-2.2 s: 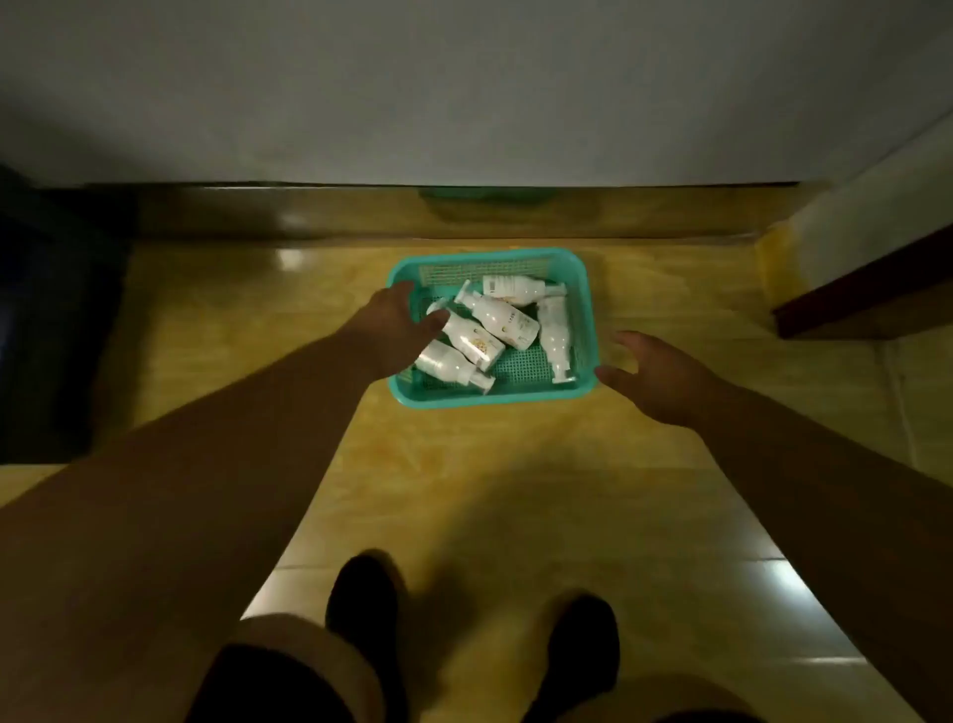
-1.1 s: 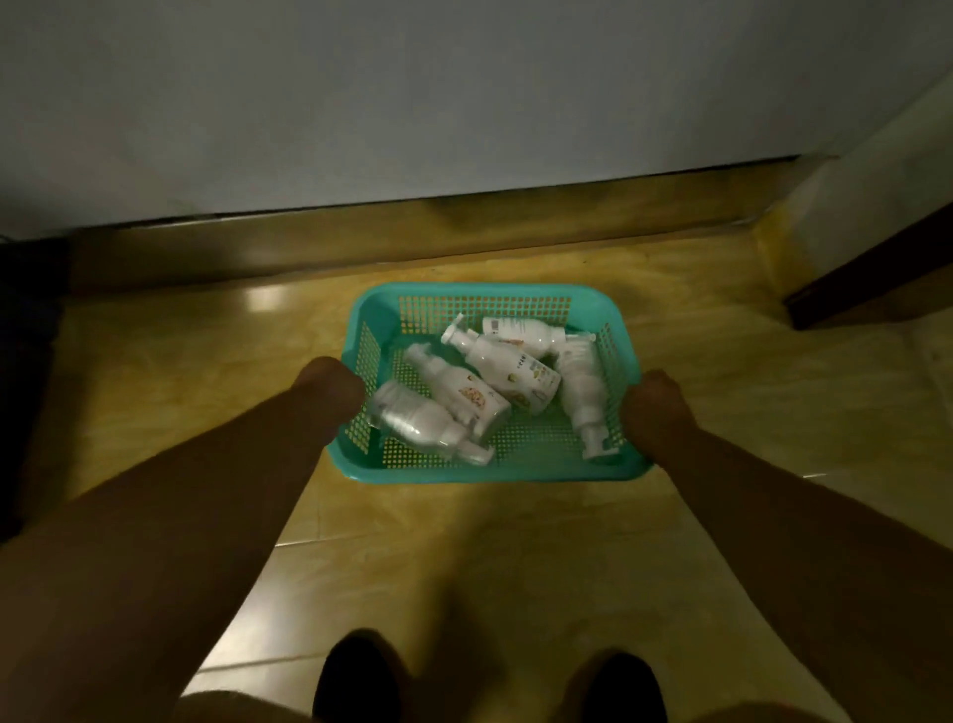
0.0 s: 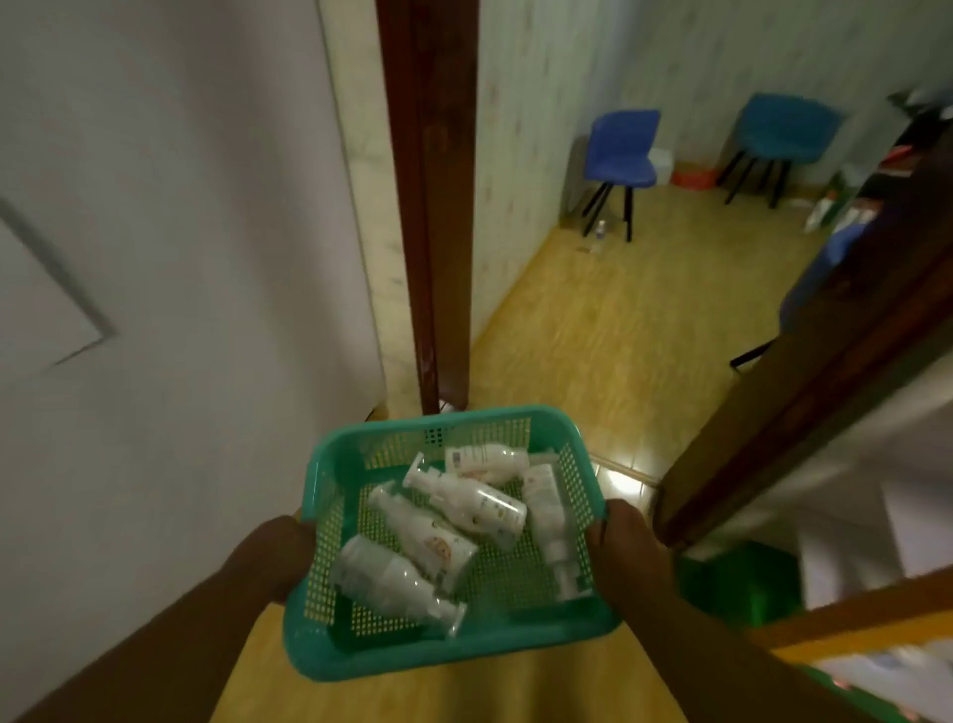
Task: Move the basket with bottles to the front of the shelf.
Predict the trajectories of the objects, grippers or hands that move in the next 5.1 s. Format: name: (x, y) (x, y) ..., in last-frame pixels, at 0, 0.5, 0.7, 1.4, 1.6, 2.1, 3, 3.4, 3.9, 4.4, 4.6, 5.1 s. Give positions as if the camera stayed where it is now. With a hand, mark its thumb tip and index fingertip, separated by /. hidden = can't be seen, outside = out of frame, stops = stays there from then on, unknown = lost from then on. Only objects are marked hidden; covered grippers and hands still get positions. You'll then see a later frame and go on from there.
green plastic basket: (451, 543) (723, 691) outside outside outside outside outside outside outside outside outside outside
left hand: (315, 526)/(309, 560) (534, 567)/(513, 596) (668, 632)/(640, 671) outside outside outside outside outside outside outside outside outside
right hand: (597, 514)/(597, 521) (880, 716)/outside outside outside unknown

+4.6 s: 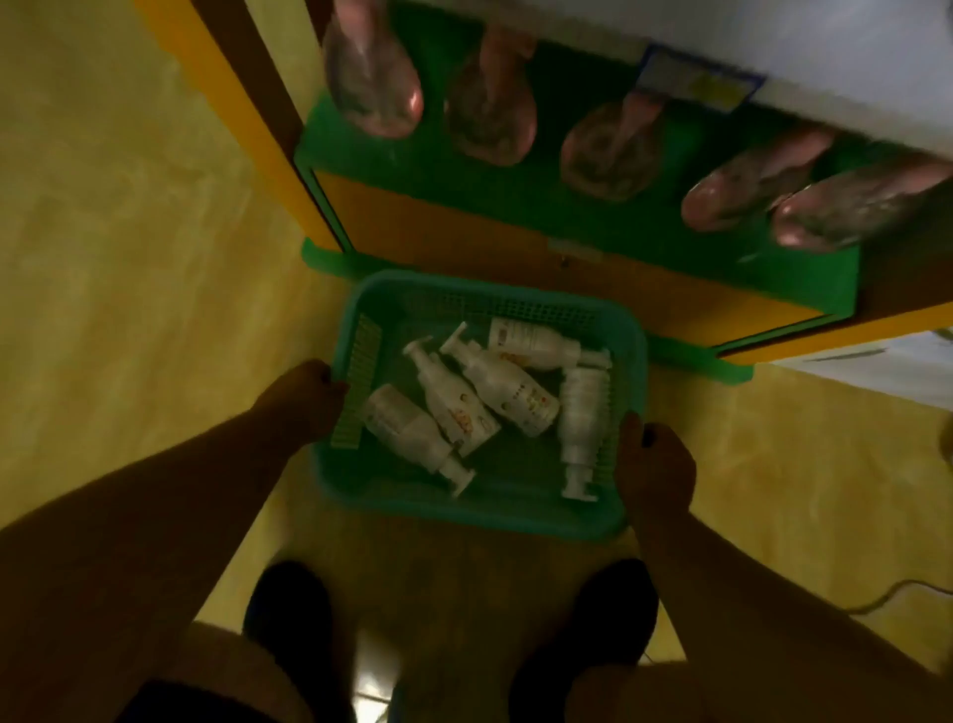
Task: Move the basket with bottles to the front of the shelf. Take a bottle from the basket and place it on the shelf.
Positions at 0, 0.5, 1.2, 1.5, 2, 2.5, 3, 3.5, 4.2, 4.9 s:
green plastic basket: (484, 404) (502, 424) (507, 414) (507, 414) (507, 414) (507, 414) (507, 414) (507, 414) hidden hidden
white pump bottle: (411, 434) (411, 434) (411, 434) (411, 434) (453, 429) (459, 434) hidden hidden hidden hidden
left hand: (341, 379)/(333, 381) (366, 387)/(359, 384) (431, 433)/(450, 378) (429, 465)/(456, 427) (415, 436)/(437, 385) (430, 439)/(424, 361) (555, 433)/(535, 258) unknown
right hand: (636, 415)/(635, 454) (620, 403)/(617, 440) (611, 410)/(636, 425) (594, 399)/(635, 392) (572, 402)/(610, 391) (567, 375)/(569, 373) (840, 396)/(699, 251) unknown

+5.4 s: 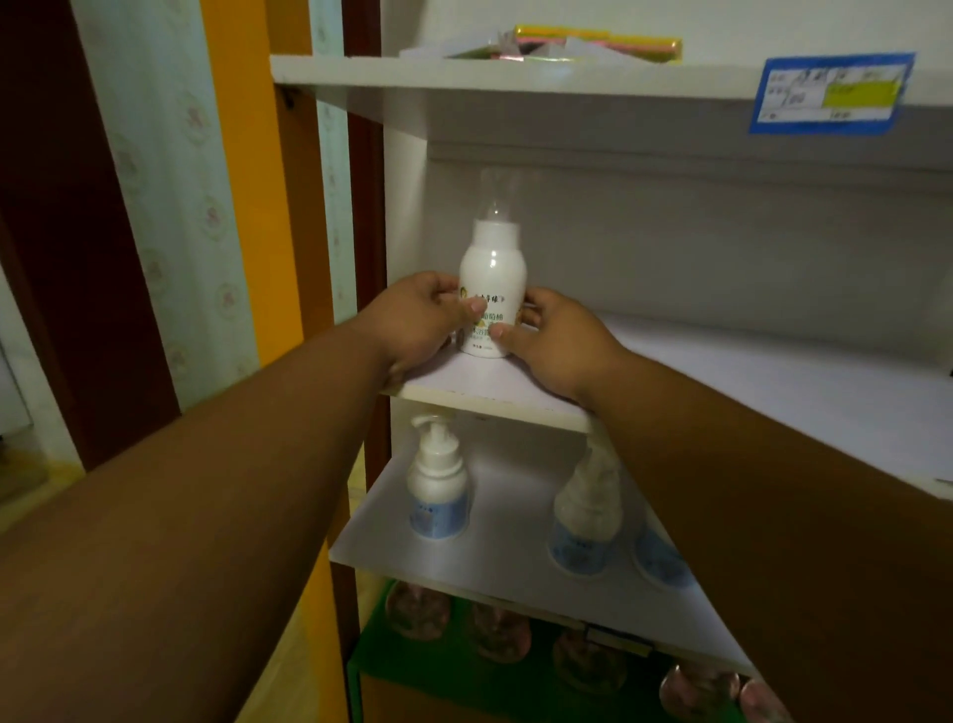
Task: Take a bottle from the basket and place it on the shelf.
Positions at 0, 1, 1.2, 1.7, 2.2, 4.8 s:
left hand: (483, 298)/(479, 289) (482, 319)/(467, 301) (482, 318)/(465, 302) (484, 318)/(467, 303) (479, 311)/(446, 271) outside
right hand: (488, 330)/(503, 298) (504, 328)/(499, 314) (501, 328)/(501, 315) (507, 327)/(506, 315) (506, 328)/(503, 319) outside

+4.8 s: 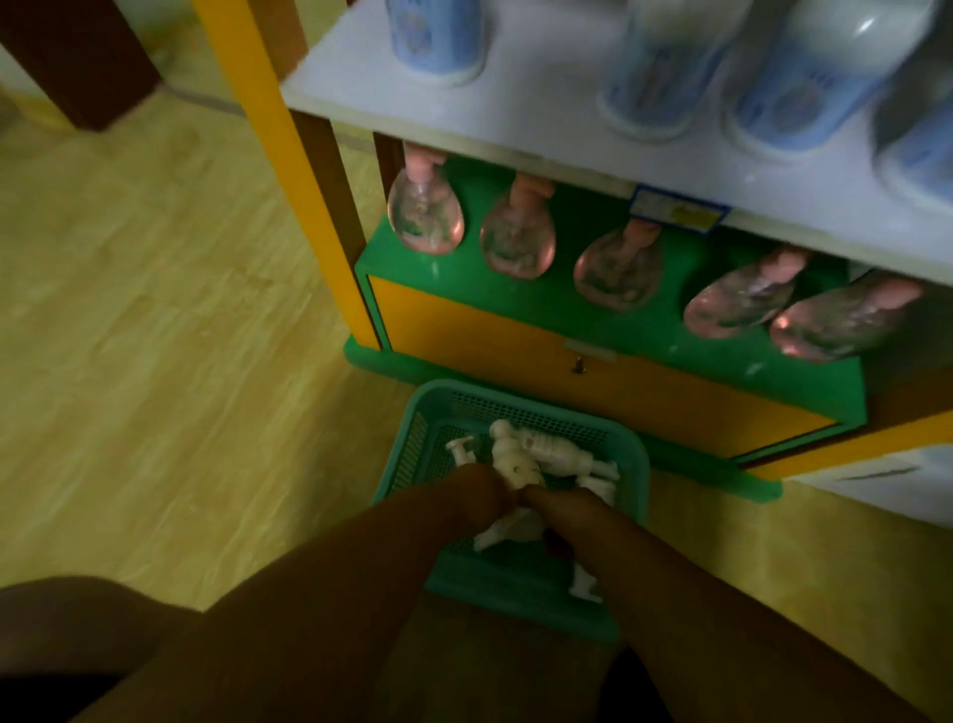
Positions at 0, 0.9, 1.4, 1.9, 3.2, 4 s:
white pump bottle: (515, 467) hidden hidden hidden outside outside
left hand: (509, 497)/(500, 490) (721, 134)/(729, 39) unknown

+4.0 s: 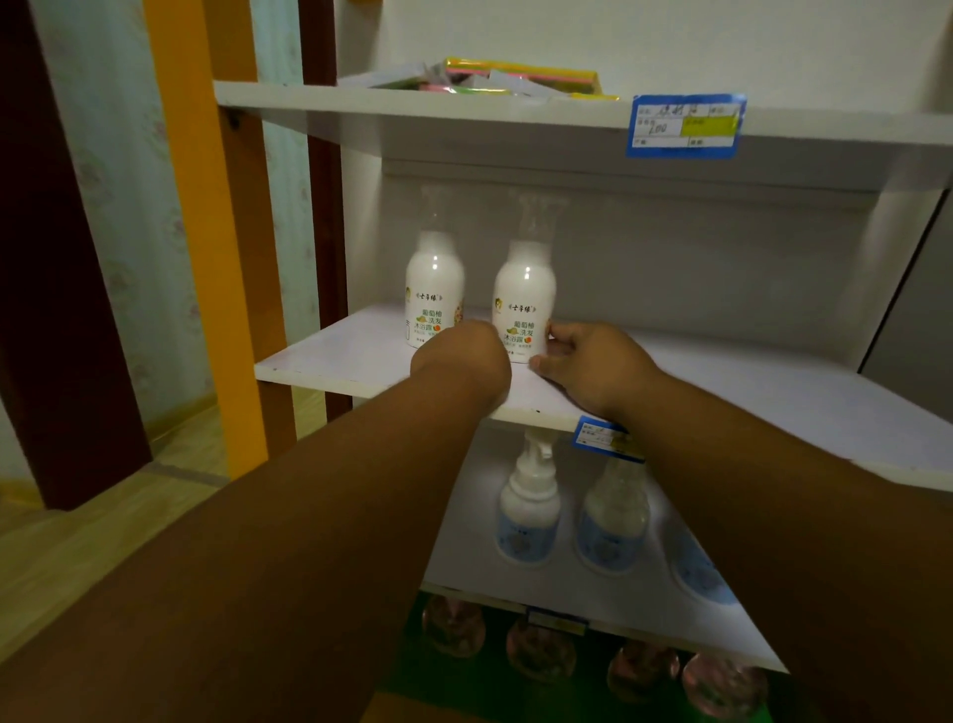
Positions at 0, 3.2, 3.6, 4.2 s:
right hand: (529, 356)/(537, 331) outside outside outside

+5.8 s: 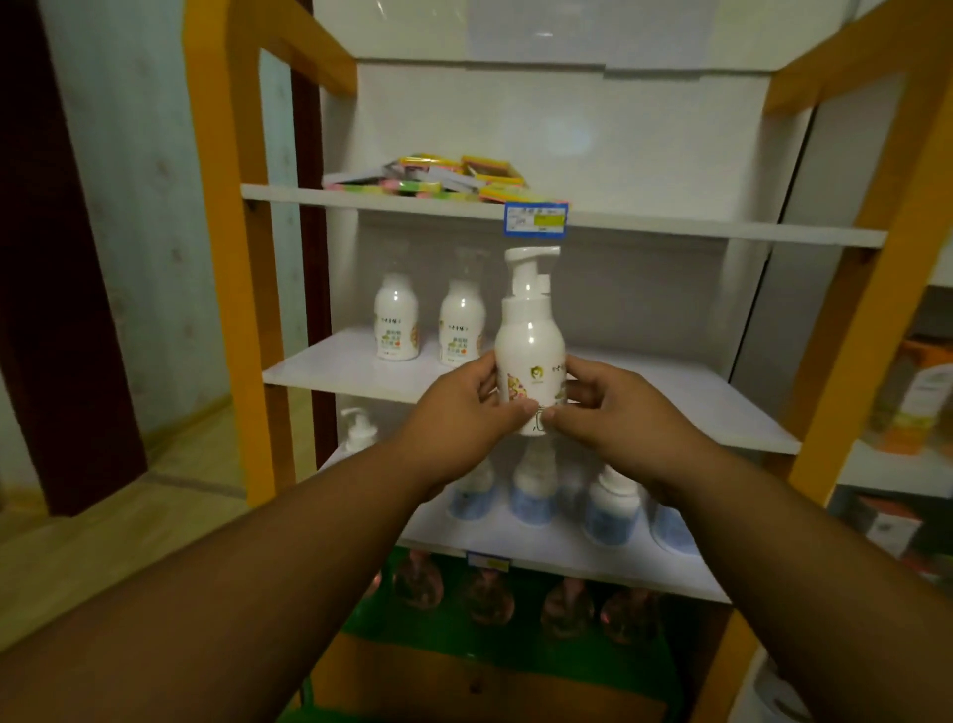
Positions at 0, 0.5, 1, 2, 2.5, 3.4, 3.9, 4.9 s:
white pump bottle: (530, 353) (547, 349) (542, 332) (544, 327) (538, 325) (538, 333) (538, 333) hidden
left hand: (535, 405)/(530, 355) (571, 386)/(553, 350) (548, 377)/(527, 357) (516, 368)/(523, 360) (513, 369)/(511, 359) (485, 443)/(484, 395) outside outside
right hand: (547, 416)/(534, 365) (565, 390)/(557, 357) (564, 374)/(568, 350) (548, 385)/(542, 342) (547, 379)/(554, 339) (562, 365)/(568, 347) (464, 709)/(462, 666) outside

